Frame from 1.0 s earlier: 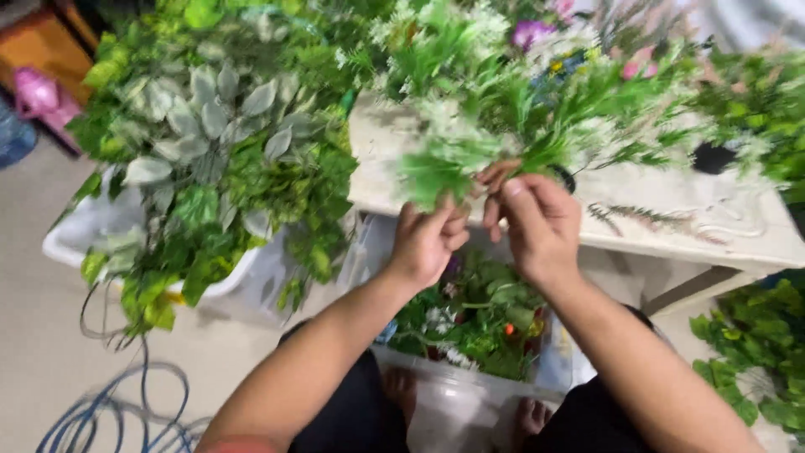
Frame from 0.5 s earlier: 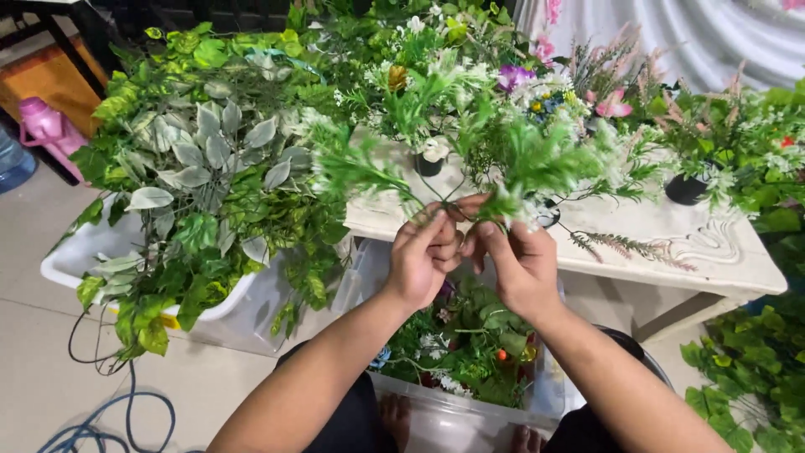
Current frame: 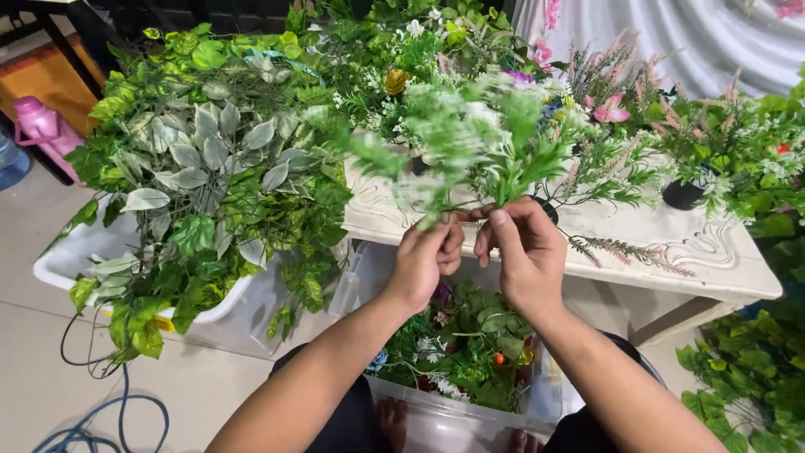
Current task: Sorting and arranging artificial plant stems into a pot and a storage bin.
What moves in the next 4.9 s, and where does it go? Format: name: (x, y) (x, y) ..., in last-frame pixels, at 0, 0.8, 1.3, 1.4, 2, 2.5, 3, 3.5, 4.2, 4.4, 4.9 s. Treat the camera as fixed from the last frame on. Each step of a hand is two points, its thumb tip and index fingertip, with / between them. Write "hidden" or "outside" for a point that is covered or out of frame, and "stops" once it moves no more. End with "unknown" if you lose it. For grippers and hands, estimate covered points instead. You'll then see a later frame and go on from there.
green artificial plant sprig with white flower tips: (453, 154) (471, 166) (459, 170) (450, 175) (461, 167) (449, 159) (444, 158) (434, 162) (484, 190) (475, 176) (478, 169)
left hand: (447, 220)/(458, 244) (455, 221)/(449, 252) (445, 221)/(443, 254) (444, 224)/(446, 258) (445, 218)/(450, 246) (437, 220)/(459, 231) (431, 224)/(453, 227) (428, 227)/(433, 245) (462, 246)/(457, 268) (456, 238)/(453, 260) (459, 230)/(480, 240)
right hand: (500, 212)/(488, 217) (507, 218)/(481, 230) (479, 227)/(468, 239) (478, 241)/(468, 231) (485, 221)/(472, 249) (522, 201)/(506, 196) (514, 206)/(499, 221) (500, 220)/(477, 230) (514, 195)/(508, 221) (515, 213)/(495, 243) (496, 222)/(479, 224)

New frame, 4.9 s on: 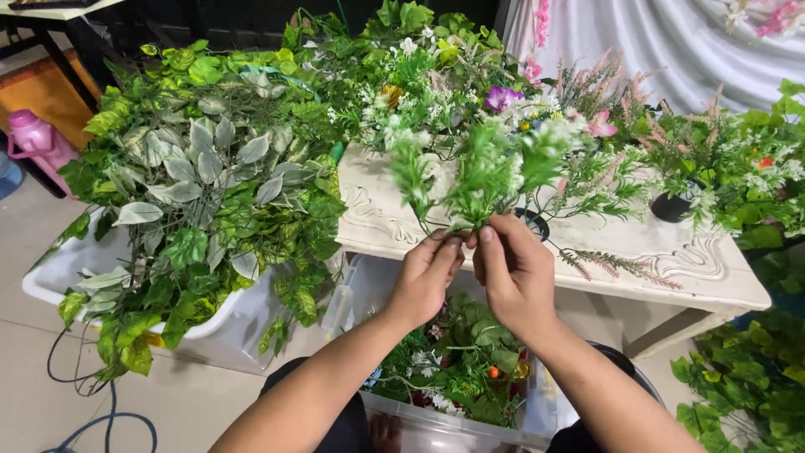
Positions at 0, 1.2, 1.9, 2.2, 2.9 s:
left hand: (454, 238)/(475, 248) (443, 236)/(466, 241) (447, 241)/(459, 265) (455, 242)/(461, 259) (451, 241)/(454, 256)
right hand: (490, 229)/(473, 232) (500, 217)/(483, 218) (505, 221)/(492, 228) (495, 224)/(485, 233) (496, 218)/(484, 225)

